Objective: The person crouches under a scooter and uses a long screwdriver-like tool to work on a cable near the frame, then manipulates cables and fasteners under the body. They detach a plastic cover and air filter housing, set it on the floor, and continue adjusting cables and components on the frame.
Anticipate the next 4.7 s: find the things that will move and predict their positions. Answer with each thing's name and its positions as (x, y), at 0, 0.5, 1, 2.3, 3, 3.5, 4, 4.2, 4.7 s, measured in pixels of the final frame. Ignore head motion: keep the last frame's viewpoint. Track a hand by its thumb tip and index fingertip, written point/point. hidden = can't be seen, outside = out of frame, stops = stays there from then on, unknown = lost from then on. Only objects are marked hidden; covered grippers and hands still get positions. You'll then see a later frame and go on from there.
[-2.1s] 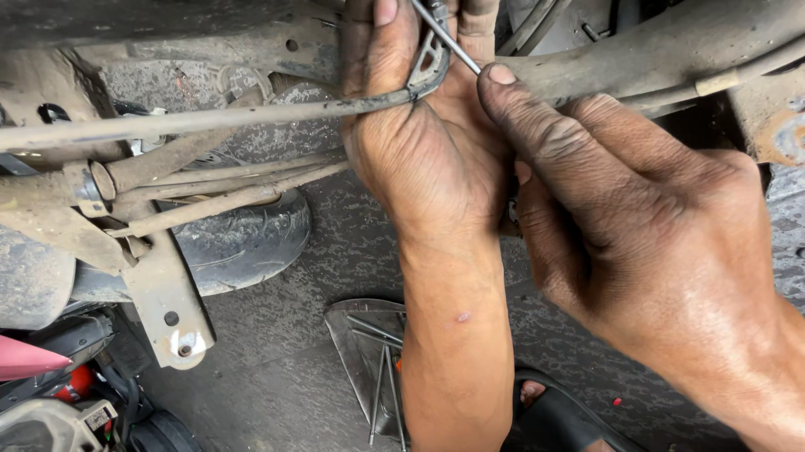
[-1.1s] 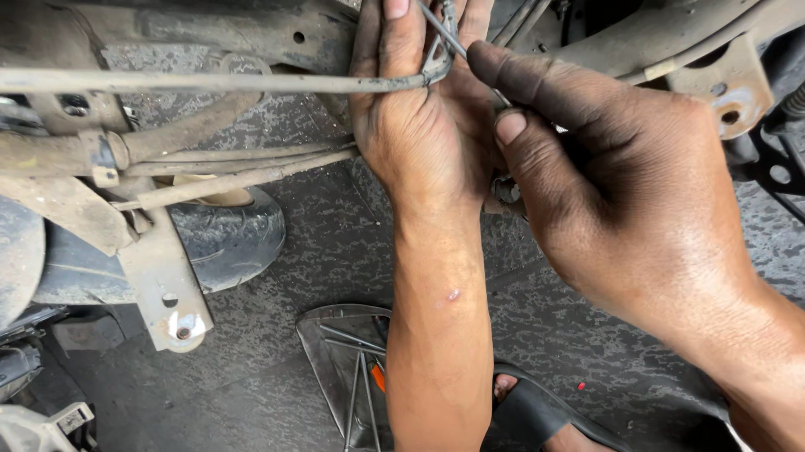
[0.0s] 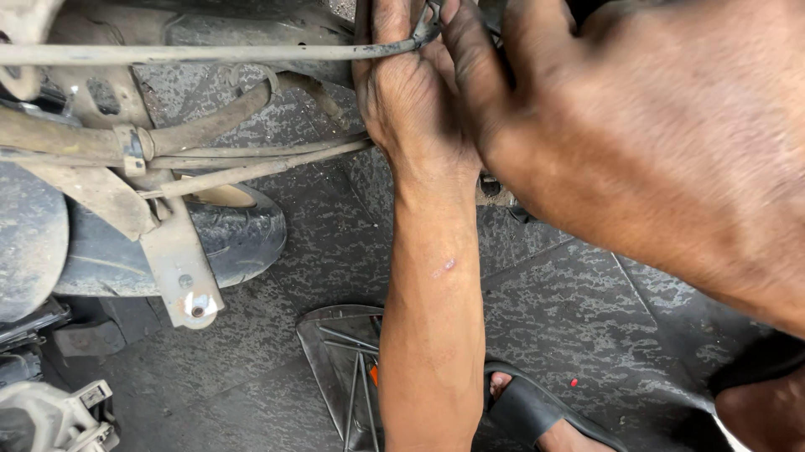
yellow-handled screwdriver: hidden hidden hidden hidden (462, 73) (440, 13) outside outside outside
grey control cable with curved end guide: (239, 53) (245, 48) (246, 59) (244, 32) (223, 41) (246, 48) (261, 79) (251, 70) (278, 43)
left hand: outside outside (351, 1)/(399, 9) outside outside/(364, 18) outside outside outside outside
right hand: (533, 82)/outside (470, 74)/(476, 54) (486, 72)/(458, 41) (492, 87)/(444, 14) (499, 85)/(440, 43) (486, 124)/(457, 53) (616, 137)/outside (625, 5)/outside (593, 30)/outside

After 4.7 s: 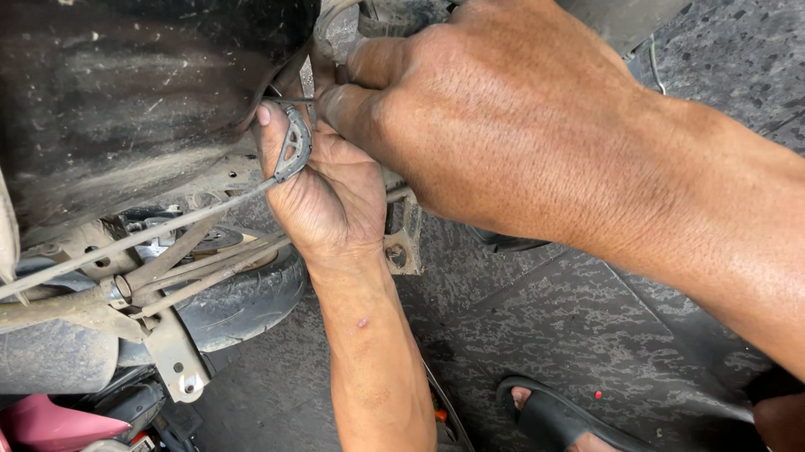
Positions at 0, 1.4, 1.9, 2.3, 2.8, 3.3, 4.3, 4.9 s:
yellow-handled screwdriver: (307, 100) (390, 168) (329, 182) (302, 180) (302, 163) (603, 316) (634, 357) (634, 357)
grey control cable with curved end guide: (163, 229) (161, 224) (159, 237) (164, 229) (167, 218) (199, 269) (162, 211) (159, 240)
left hand: (259, 113)/(295, 75) (247, 142)/(263, 122) (253, 132)/(277, 122) (254, 132)/(270, 105) (248, 135)/(259, 116) (235, 132)/(262, 122) (243, 149)/(252, 108) (237, 152)/(259, 125)
right hand: (407, 151)/(351, 122) (467, 244)/(434, 175) (382, 251)/(371, 210) (347, 237)/(323, 201) (369, 233)/(337, 171) (673, 350)/(635, 311) (269, 131)/(271, 87) (247, 191)/(250, 110)

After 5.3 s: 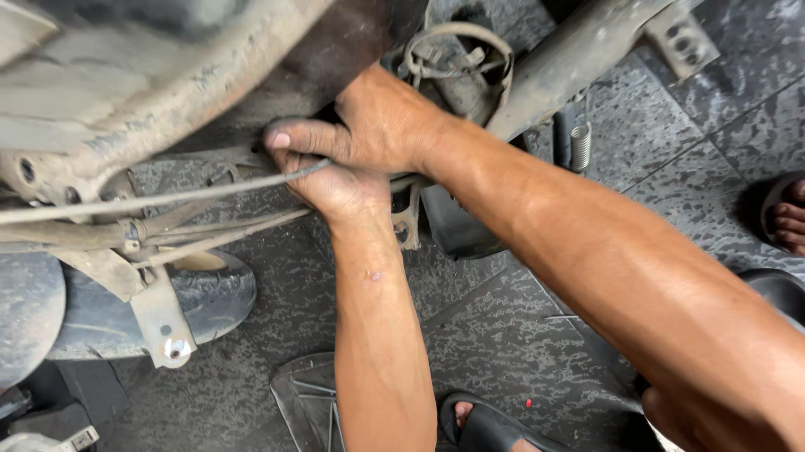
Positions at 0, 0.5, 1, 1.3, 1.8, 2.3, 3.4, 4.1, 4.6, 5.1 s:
grey control cable with curved end guide: (182, 196) (166, 191) (148, 189) (152, 186) (134, 189) (111, 189) (109, 212) (345, 55) (406, 52) (390, 48)
left hand: (260, 128)/(294, 81) (281, 133)/(302, 103) (270, 117)/(285, 73) (263, 109)/(283, 59) (275, 125)/(305, 105) (290, 120)/(308, 93) (293, 112)/(305, 79) (303, 77)/(330, 65) (366, 49)/(377, 59) (334, 45)/(368, 52)
right hand: (276, 150)/(273, 65) (306, 117)/(308, 102) (317, 123)/(302, 77) (319, 121)/(302, 86) (347, 98)/(340, 82) (317, 95)/(309, 75) (328, 113)/(316, 91) (340, 54)/(323, 70) (363, 7)/(374, 48) (349, 27)/(362, 64)

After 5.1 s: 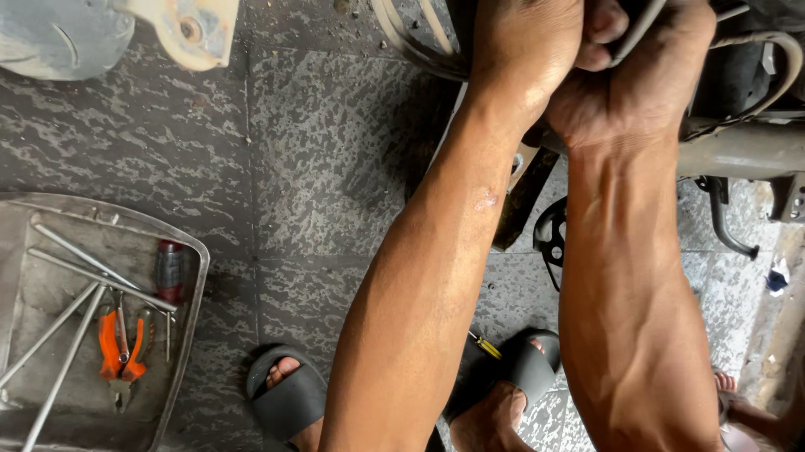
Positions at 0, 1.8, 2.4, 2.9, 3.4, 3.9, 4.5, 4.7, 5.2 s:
grey control cable with curved end guide: (642, 25) hidden hidden (593, 38) (622, 24) (574, 7) outside outside outside

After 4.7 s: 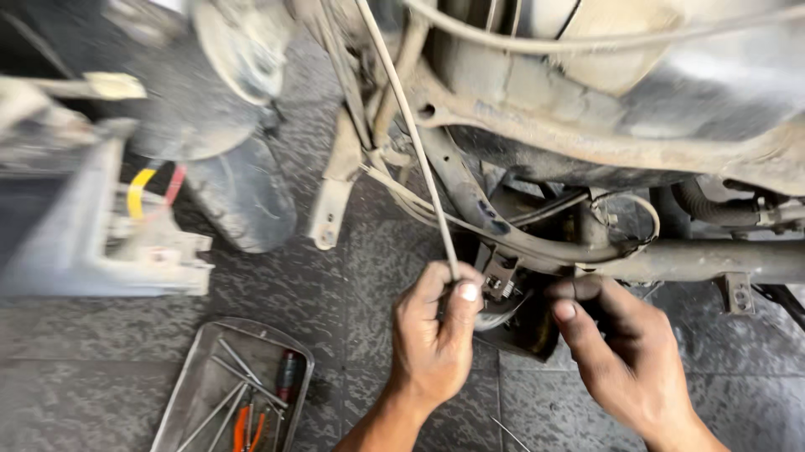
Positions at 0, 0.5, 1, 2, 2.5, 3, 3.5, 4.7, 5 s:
grey control cable with curved end guide: (409, 126) (347, 96) hidden hidden hidden hidden hidden (339, 217) (339, 217)
left hand: (470, 282)/(475, 283) (328, 198)/(321, 178) (463, 210)/(481, 183) (548, 156)/(560, 128) (527, 155)/(530, 164) (525, 159)/(522, 178) (515, 161)/(522, 168) (516, 159)/(518, 189) (513, 166)/(510, 196)
right hand: (556, 312)/(549, 303) (455, 419)/(453, 403) (569, 196)/(557, 180) (605, 208)/(562, 145) (577, 165)/(554, 161) (554, 171)/(536, 178) (562, 170)/(554, 166) (557, 171)/(545, 174) (569, 186)/(549, 182)

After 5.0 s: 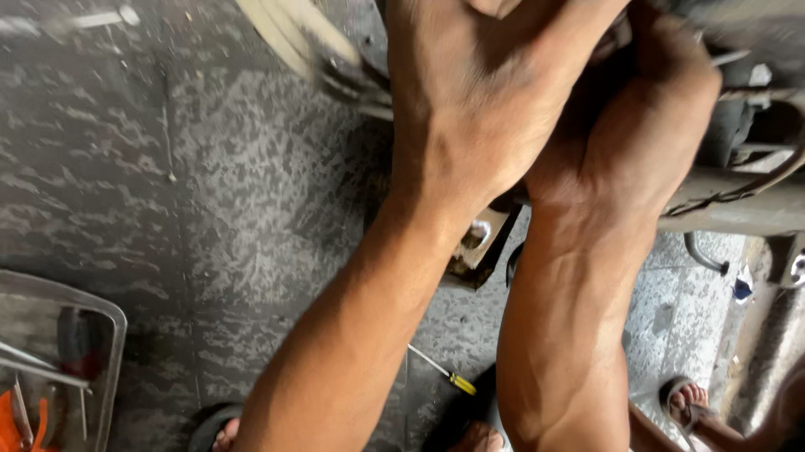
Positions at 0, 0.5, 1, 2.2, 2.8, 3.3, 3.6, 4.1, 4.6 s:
left hand: outside/(558, 49) outside/(512, 50) outside/(541, 30) outside outside outside outside outside/(357, 21) outside
right hand: (630, 46)/(605, 28) (629, 38)/(602, 22) outside (477, 10)/outside (468, 3)/(453, 10) (456, 45)/(464, 39) (466, 30)/outside outside/(454, 6) outside

